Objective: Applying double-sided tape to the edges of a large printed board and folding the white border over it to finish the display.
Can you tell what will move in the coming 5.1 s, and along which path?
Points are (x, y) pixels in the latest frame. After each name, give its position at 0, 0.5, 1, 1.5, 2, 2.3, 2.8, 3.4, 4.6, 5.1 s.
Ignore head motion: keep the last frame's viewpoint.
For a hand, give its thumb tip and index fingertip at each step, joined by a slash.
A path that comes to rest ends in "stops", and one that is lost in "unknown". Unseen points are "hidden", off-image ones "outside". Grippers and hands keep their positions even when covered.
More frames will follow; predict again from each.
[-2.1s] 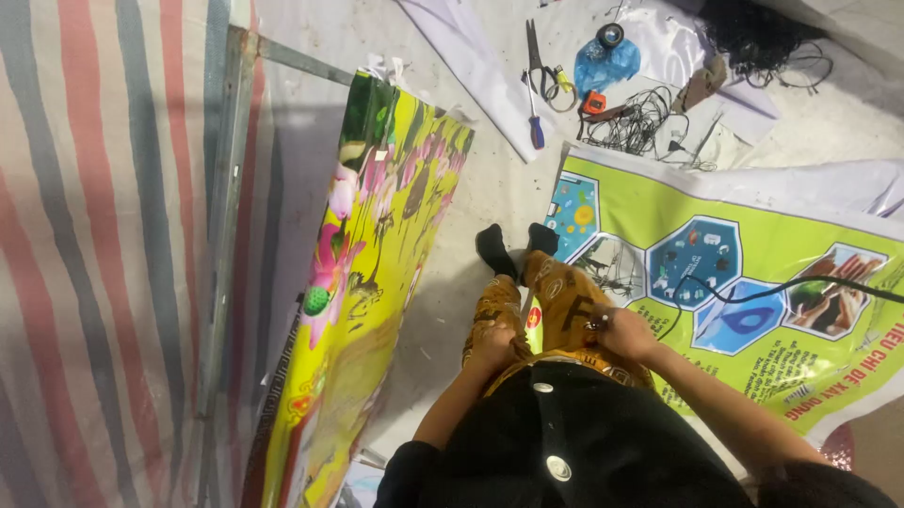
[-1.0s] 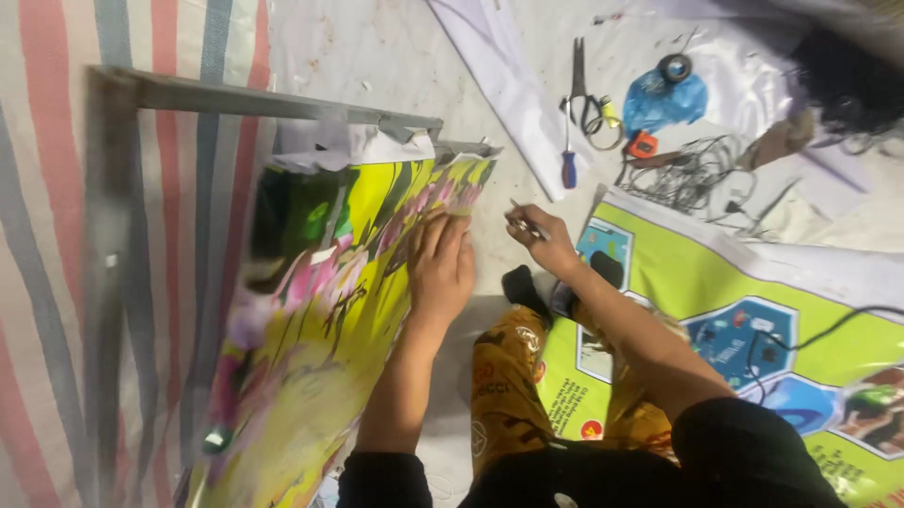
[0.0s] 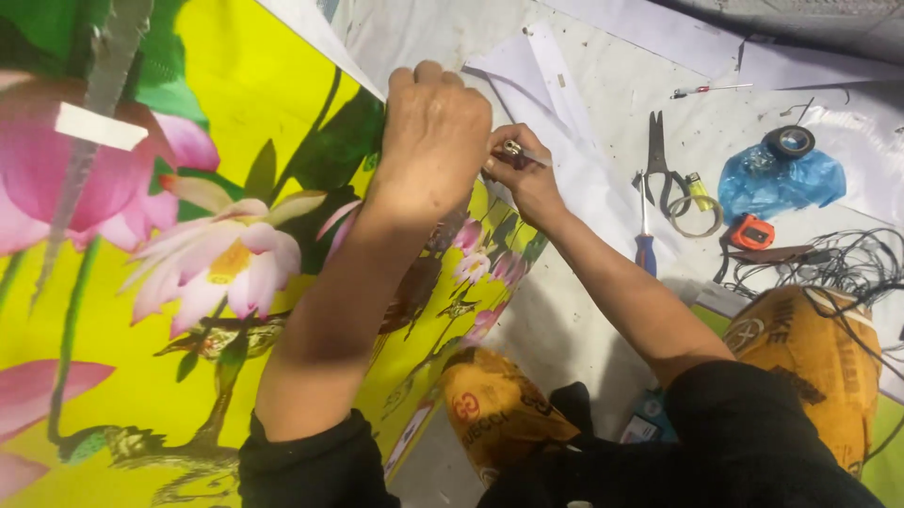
yellow lotus-print banner board: (240, 282) (236, 283) (226, 275) (219, 279) (224, 282) (222, 285) (225, 304) (230, 299) (230, 307) (234, 320)
purple lighter: (511, 152) (507, 143) (499, 146) (500, 159) (496, 157) (498, 155) (495, 144) (494, 140) (513, 118) (534, 103)
translucent glue stick: (525, 158) (517, 148) (515, 153) (512, 164) (510, 163) (513, 158) (510, 147) (510, 141) (504, 112) (527, 100)
left hand: (459, 119)/(449, 118) (456, 116)/(450, 121) (459, 106)/(458, 91) (452, 114)/(453, 133) (447, 136)/(445, 147) (447, 130)/(445, 144) (447, 135)/(431, 146) (475, 125)/(475, 117) (431, 131)/(430, 144) (444, 128)/(451, 125)
right hand: (482, 163)/(490, 147) (480, 156)/(486, 138) (471, 156)/(479, 135) (475, 157)/(478, 145) (474, 156)/(476, 149) (477, 153)/(475, 149) (475, 156)/(479, 148) (471, 151)/(476, 145) (478, 129)/(482, 111) (507, 106)/(498, 90)

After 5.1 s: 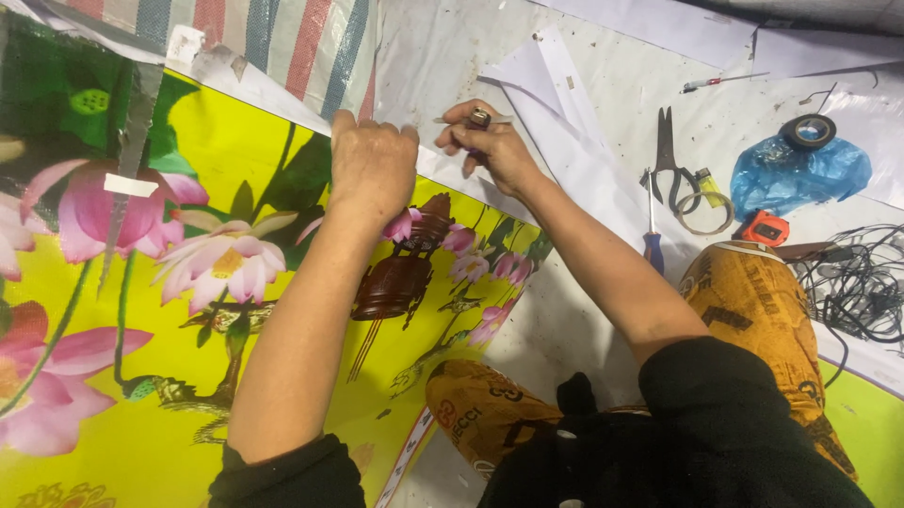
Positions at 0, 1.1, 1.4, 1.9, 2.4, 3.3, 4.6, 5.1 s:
purple lighter: (479, 123) (496, 276) (490, 291) (519, 242) (513, 251) (501, 251) (532, 205) (460, 135)
translucent glue stick: (472, 121) (496, 255) (485, 277) (428, 238) (429, 232) (428, 230) (431, 221) (435, 134)
left hand: (393, 149)/(402, 147) (483, 261)/(493, 233) (487, 276)/(492, 262) (399, 230)/(404, 225) (399, 227)/(399, 219) (398, 227)/(399, 220) (416, 219)/(414, 213) (387, 139)/(376, 111)
right hand: (453, 128)/(448, 115) (506, 312)/(501, 308) (496, 328)/(489, 322) (514, 218)/(507, 240) (501, 226)/(507, 246) (482, 244)/(489, 260) (499, 222)/(501, 207) (429, 157)/(433, 160)

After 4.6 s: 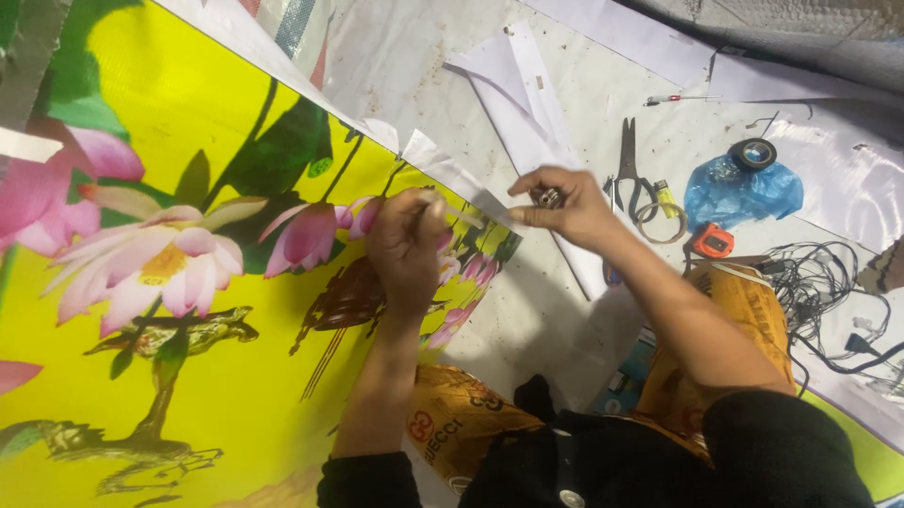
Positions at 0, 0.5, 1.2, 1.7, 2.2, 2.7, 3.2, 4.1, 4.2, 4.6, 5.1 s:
yellow lotus-print banner board: (198, 303) (198, 303) (174, 306) (174, 299) (174, 300) (176, 293) (177, 298) stops
purple lighter: (548, 198) (485, 113) (449, 104) (447, 107) (451, 109) (444, 110) (479, 99) (463, 176) (463, 171) (460, 166) (459, 164)
translucent glue stick: (452, 210) (456, 109) (428, 92) (428, 93) (429, 108) (443, 104) (456, 101) (441, 176) (442, 171) stops
left hand: (436, 207)/(431, 200) (417, 107)/(401, 71) (384, 121)/(381, 125) (384, 119)/(380, 125) (379, 110)/(391, 115) (386, 125)/(388, 128) (382, 146)/(381, 145) (395, 145)/(390, 158) (393, 145)/(391, 155) (386, 149)/(388, 155) (390, 152)/(394, 162)
right hand: (512, 214)/(512, 198) (444, 136)/(451, 140) (421, 119)/(428, 117) (415, 128)/(425, 122) (407, 131)/(410, 115) (409, 134)/(410, 122) (442, 108)/(444, 104) (424, 198)/(428, 195) (425, 194)/(432, 190) (425, 192)/(432, 185) (422, 193)/(426, 184)

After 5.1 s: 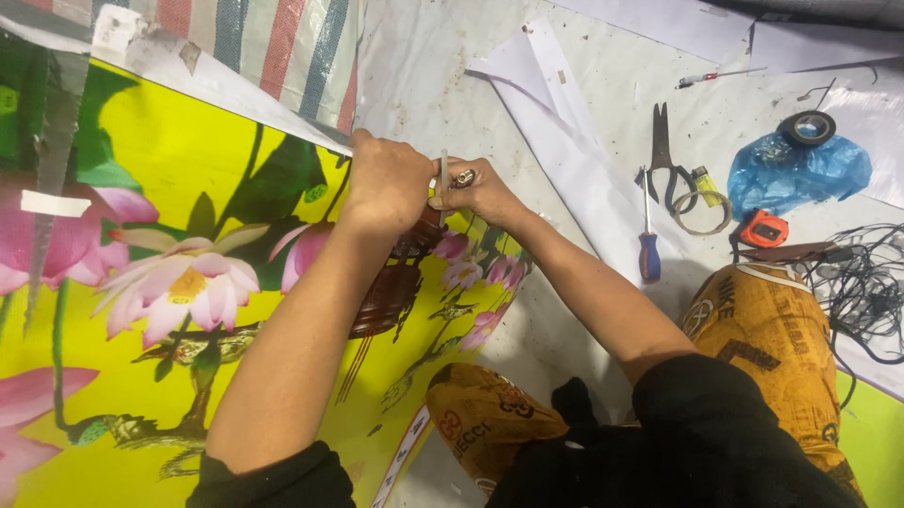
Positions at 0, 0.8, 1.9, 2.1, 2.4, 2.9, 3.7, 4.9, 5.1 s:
yellow lotus-print banner board: (212, 317) (207, 327) (225, 325) (224, 330) (218, 328) (219, 332) (225, 326) (229, 328) (233, 326)
purple lighter: (463, 178) (528, 144) (632, 196) (637, 196) (642, 194) (657, 191) (521, 241) (524, 227) (527, 225)
translucent glue stick: (444, 181) (497, 160) (606, 202) (611, 200) (616, 199) (625, 199) (503, 237) (507, 221) (510, 220)
left hand: (399, 170)/(405, 179) (392, 165)/(390, 174) (400, 186)/(401, 178) (408, 185)/(401, 179) (403, 178)/(392, 179) (400, 176)/(394, 186) (407, 171)/(401, 178) (465, 224)/(463, 209) (461, 222)/(461, 209)
right hand: (429, 207)/(432, 199) (490, 169)/(494, 167) (597, 215)/(582, 199) (600, 216)/(585, 199) (605, 213)/(593, 198) (615, 210)/(611, 203) (491, 252)/(498, 247) (497, 241)/(507, 240) (501, 241)/(508, 239)

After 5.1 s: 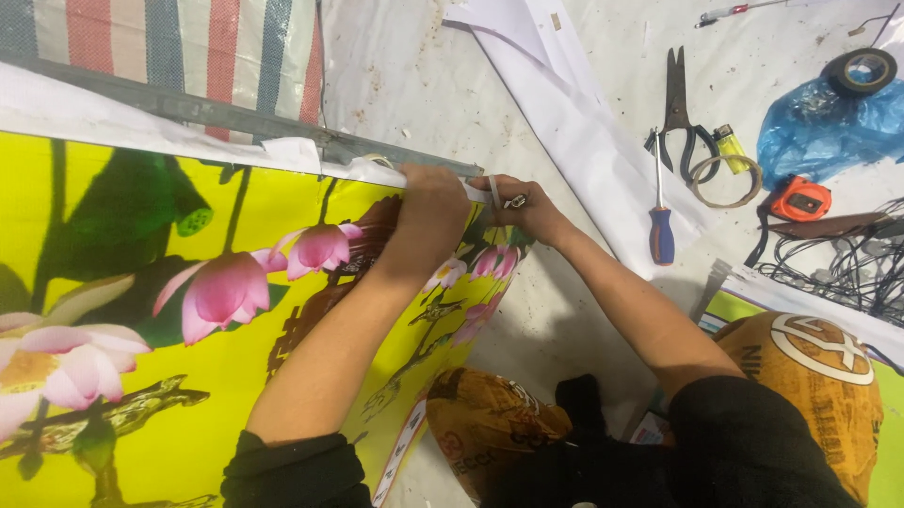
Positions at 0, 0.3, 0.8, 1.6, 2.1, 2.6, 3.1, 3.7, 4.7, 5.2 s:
yellow lotus-print banner board: (191, 346) (193, 347) (197, 348) (200, 339) (203, 335) (223, 320) (244, 275) (231, 319) (261, 416) (228, 409)
purple lighter: (516, 202) (531, 185) (548, 155) (527, 176) (521, 182) (589, 131) (858, 45) (556, 223) (454, 227) (458, 222)
translucent glue stick: (496, 198) (509, 185) (526, 157) (509, 183) (507, 183) (568, 138) (764, 66) hidden hidden hidden
left hand: (442, 203)/(440, 189) (440, 198)/(439, 194) (445, 186)/(439, 186) (447, 174)/(445, 174) (439, 173)/(443, 181) (447, 176)/(454, 192) (458, 190)/(456, 195) (452, 195)/(455, 189) (414, 437)/(410, 414) (398, 219)/(392, 202)
right hand: (487, 223)/(495, 220) (495, 204)/(490, 201) (511, 161)/(513, 167) (494, 192)/(500, 191) (488, 198)/(494, 199) (541, 136)/(552, 138) (758, 46)/(767, 59) (530, 250)/(532, 232) (445, 243)/(438, 232) (453, 236)/(444, 223)

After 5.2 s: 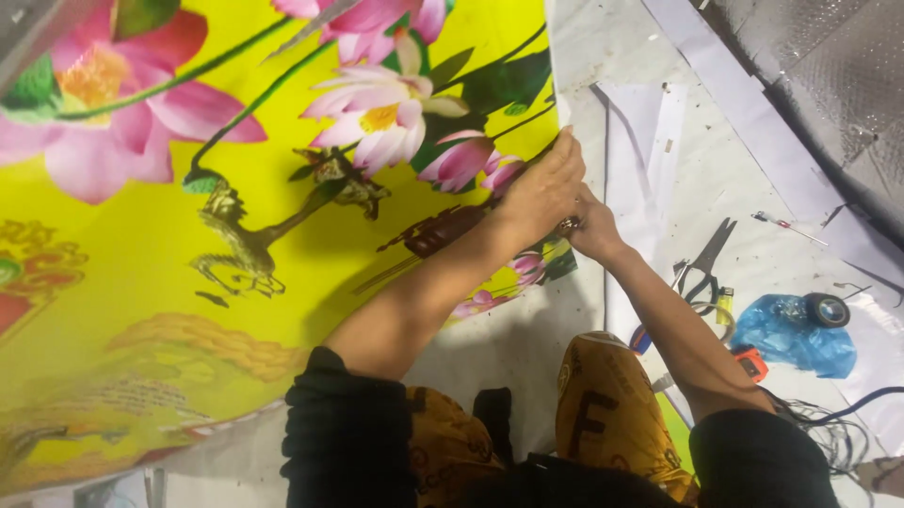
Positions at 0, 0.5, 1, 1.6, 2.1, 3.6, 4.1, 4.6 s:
yellow lotus-print banner board: (268, 226) (261, 215) (260, 212) (257, 204) (256, 217) (310, 231) (321, 228) (327, 242)
purple lighter: (569, 224) (572, 219) (568, 216) (562, 212) stops
left hand: (566, 189)/(566, 172) (565, 162)/(560, 161) (564, 162)/(558, 156) (572, 130)/(575, 107) (544, 109)/(535, 94) (518, 15)/outside (525, 5)/outside outside
right hand: (556, 232)/(556, 217) (550, 226)/(555, 215) (543, 227)/(552, 215) (540, 215)/(557, 210) (551, 220)/(552, 213) stops

